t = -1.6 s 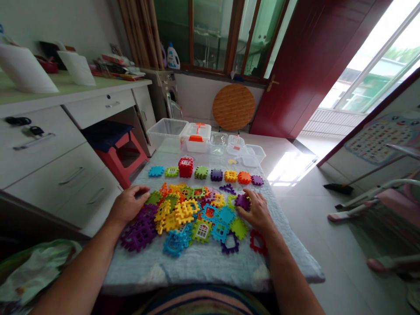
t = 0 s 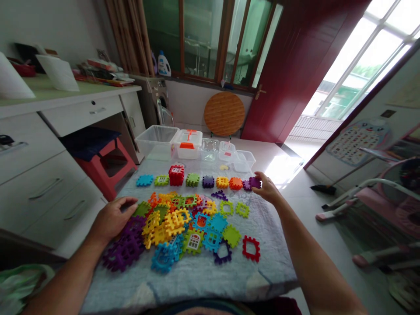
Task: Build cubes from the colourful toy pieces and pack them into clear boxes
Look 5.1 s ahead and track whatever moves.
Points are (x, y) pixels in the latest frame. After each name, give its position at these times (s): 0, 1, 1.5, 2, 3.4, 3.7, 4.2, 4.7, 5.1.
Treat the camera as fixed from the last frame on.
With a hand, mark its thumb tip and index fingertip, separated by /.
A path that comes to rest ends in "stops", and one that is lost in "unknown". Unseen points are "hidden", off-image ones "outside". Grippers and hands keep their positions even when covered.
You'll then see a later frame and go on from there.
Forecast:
lime green toy frame with round opening: (226, 208) (226, 208) (226, 208) (226, 208) (240, 206) (243, 206) (243, 208) (226, 211) (225, 211)
lime green toy frame: (243, 210) (243, 210) (242, 210) (241, 209) (240, 210) (243, 210) (243, 211) (226, 213) (225, 213)
left hand: (137, 205)/(137, 202) (137, 205)/(137, 202) (137, 205)/(137, 203) (137, 205)/(136, 202) (137, 205)/(136, 202) (137, 205)/(137, 202) (137, 205)/(137, 202) (137, 206)/(137, 203) (131, 198)/(130, 192)
right hand: (254, 188)/(253, 175) (250, 192)/(247, 180) (229, 209)/(221, 197) (242, 207)/(236, 201) (237, 213)/(238, 201) (243, 213)/(242, 202) (242, 215)/(243, 206) (226, 220)/(225, 206) (226, 219)/(225, 207)

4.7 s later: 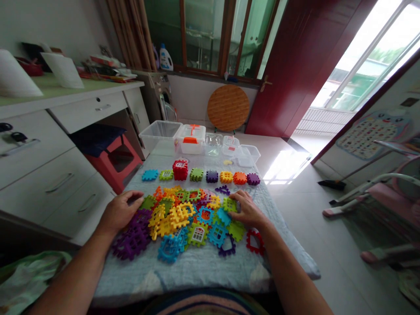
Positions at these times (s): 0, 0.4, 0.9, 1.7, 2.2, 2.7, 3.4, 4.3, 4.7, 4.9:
lime green toy frame with round opening: (230, 205) (229, 205) (229, 205) (220, 207) (218, 205) (219, 205) (165, 171) stops
lime green toy frame: (230, 207) (229, 208) (228, 207) (220, 210) (219, 208) (219, 208) (166, 174) stops
left hand: (143, 199)/(143, 196) (137, 191)/(135, 186) (189, 197)/(192, 189) (215, 215)/(221, 201) (210, 213)/(218, 198) (215, 212)/(218, 199) (162, 178)/(165, 168) unknown
right hand: (230, 214)/(229, 201) (230, 213)/(229, 201) (226, 211)/(227, 201) (220, 217)/(217, 198) (221, 215)/(219, 199) (223, 214)/(221, 195) (238, 200)/(236, 190) (237, 201)/(235, 192) (238, 202)/(235, 193) (236, 205)/(232, 197)

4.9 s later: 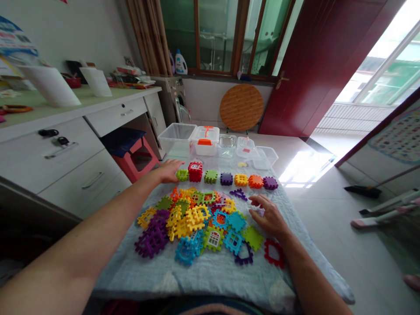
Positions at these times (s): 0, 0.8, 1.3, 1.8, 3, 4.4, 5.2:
light blue toy frame: (220, 219) (222, 219) (234, 208) (248, 197) (248, 203) (230, 207) (231, 207)
light blue square toy piece: (236, 221) (234, 225) (243, 217) (256, 212) hidden (231, 211) (231, 211)
left hand: (177, 181)/(184, 165) (179, 201)/(177, 193) (177, 197)/(174, 189) (182, 203)/(180, 194) (246, 230)/(250, 228) (227, 217)/(236, 199) (231, 219)/(233, 203)
right hand: (252, 211)/(249, 202) (229, 235)/(221, 224) (240, 218)/(234, 215) (255, 199)/(253, 202) (255, 202)/(251, 197) (240, 208)/(236, 202) (250, 205)/(245, 200)

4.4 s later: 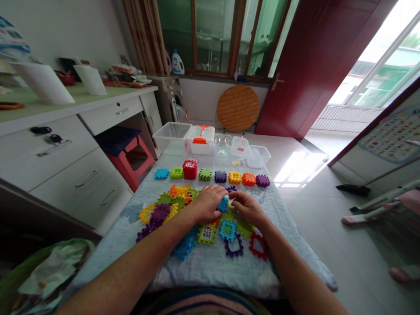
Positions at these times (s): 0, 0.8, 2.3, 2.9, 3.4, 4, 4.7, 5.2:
light blue toy frame: (223, 204) (224, 204) (164, 171) stops
light blue square toy piece: (223, 207) (224, 207) (164, 174) (164, 175) (164, 175) (164, 175) (163, 175) hidden
left hand: (220, 212)/(228, 196) (224, 214)/(226, 199) (160, 177)/(167, 169) (159, 180)/(168, 171) (160, 180)/(167, 171) (160, 179)/(167, 172) (161, 179)/(167, 164) (165, 194)/(164, 189)
right hand: (233, 204)/(228, 199) (242, 201)/(238, 196) (242, 202)/(240, 199) (242, 202)/(240, 199) (242, 202)/(240, 199) stops

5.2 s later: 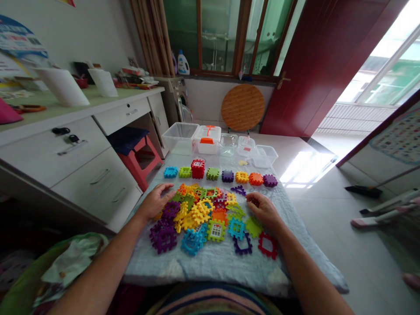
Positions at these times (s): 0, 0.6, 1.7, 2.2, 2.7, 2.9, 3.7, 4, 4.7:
yellow toy frame: (199, 212) (199, 212) (199, 212) (199, 212) (199, 212) (199, 212) (199, 210) (199, 210) (243, 174)
right hand: (250, 204)/(246, 200) (250, 205)/(246, 202) (210, 214)/(197, 204) (204, 218)/(193, 203) (212, 214)/(194, 204) (211, 214)/(192, 206) (208, 218)/(193, 204) (208, 217)/(193, 205) (248, 179)/(242, 168)

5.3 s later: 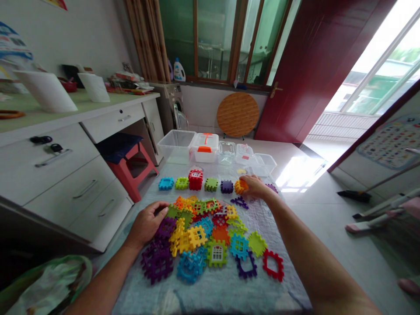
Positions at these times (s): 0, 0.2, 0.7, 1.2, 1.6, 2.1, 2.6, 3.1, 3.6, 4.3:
green toy frame with square opening: (210, 205) (210, 205) (210, 205) (207, 209) (203, 212) (202, 215) (203, 214) (216, 206) (215, 212) (217, 213)
right hand: (243, 193)/(238, 181) (243, 193)/(239, 178) (215, 216)/(209, 203) (211, 217)/(208, 213) (205, 225)/(200, 218) (208, 222)/(204, 222) (203, 224)/(199, 213) (222, 203)/(220, 202) (224, 212)/(216, 214) (231, 219)/(216, 205)

